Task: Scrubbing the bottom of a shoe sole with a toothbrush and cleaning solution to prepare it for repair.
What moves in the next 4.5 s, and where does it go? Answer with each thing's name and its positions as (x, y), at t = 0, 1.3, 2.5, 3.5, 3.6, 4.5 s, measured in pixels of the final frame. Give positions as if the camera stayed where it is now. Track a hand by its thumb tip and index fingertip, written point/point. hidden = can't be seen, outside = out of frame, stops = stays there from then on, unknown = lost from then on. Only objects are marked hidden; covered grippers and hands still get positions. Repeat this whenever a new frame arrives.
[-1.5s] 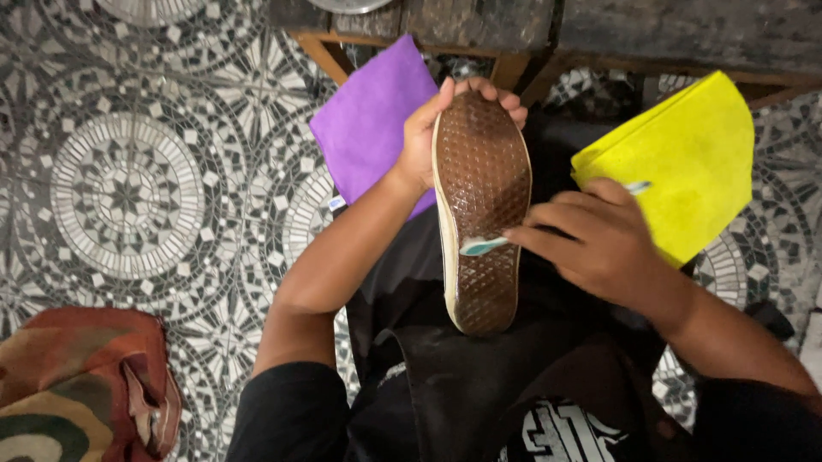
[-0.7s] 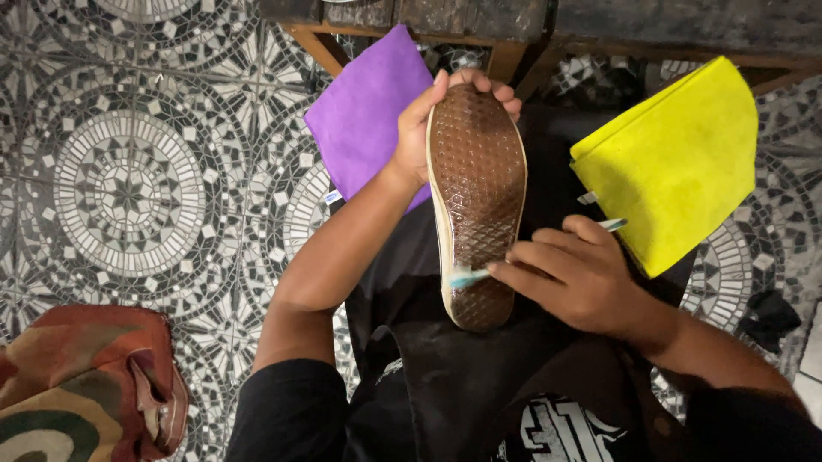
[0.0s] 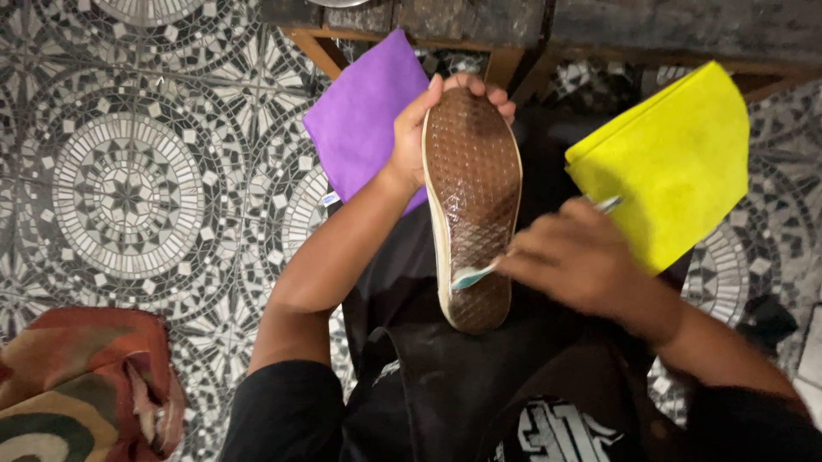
white and teal toothbrush: (534, 243) (556, 213) (494, 221) (533, 192) (525, 212) (544, 236)
right hand: (517, 250)/(502, 251) (545, 217)/(524, 224) (483, 222)/(474, 230) (517, 225)/(494, 227) (508, 226)/(486, 227) (534, 246)/(511, 245)

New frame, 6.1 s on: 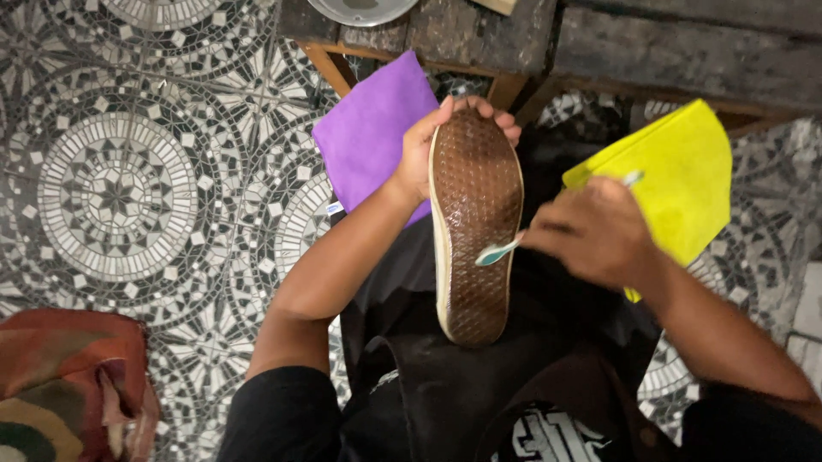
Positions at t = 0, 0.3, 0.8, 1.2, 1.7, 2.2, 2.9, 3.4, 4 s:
white and teal toothbrush: (557, 219) (547, 216) (569, 236) (559, 253) (575, 240) (546, 246) (545, 247) (590, 175) (575, 189)
right hand: (541, 223)/(532, 230) (521, 226)/(517, 229) (544, 234)/(521, 243) (540, 255)/(512, 261) (537, 250)/(526, 252) (531, 258)/(506, 258) (571, 187)/(557, 198) (570, 202)/(559, 217) (544, 206)/(542, 219)

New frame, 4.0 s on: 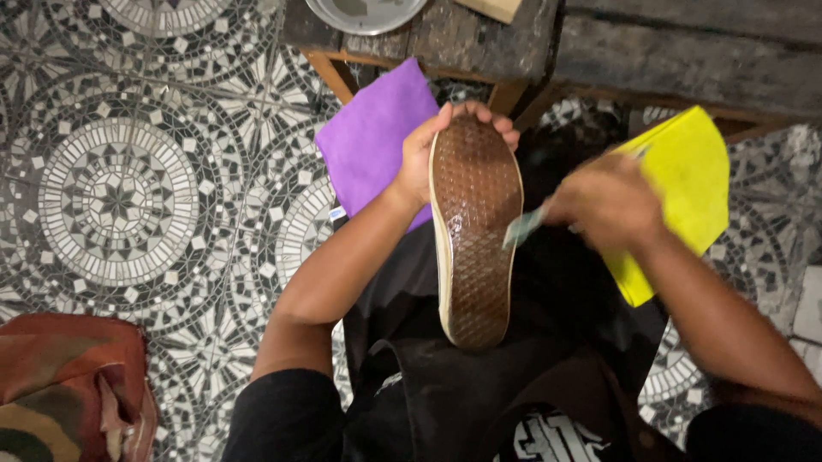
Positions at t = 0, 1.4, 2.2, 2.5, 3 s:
white and teal toothbrush: (575, 195) (551, 218) (548, 254) (569, 231) outside
left hand: (452, 106)/(487, 117) (450, 107)/(485, 119) (445, 107)/(481, 116) (443, 104)/(475, 114) (433, 88)/(467, 98)
right hand: (545, 212)/(543, 224) (529, 233)/(510, 244) (533, 264)/(523, 267) (563, 244)/(539, 247) outside

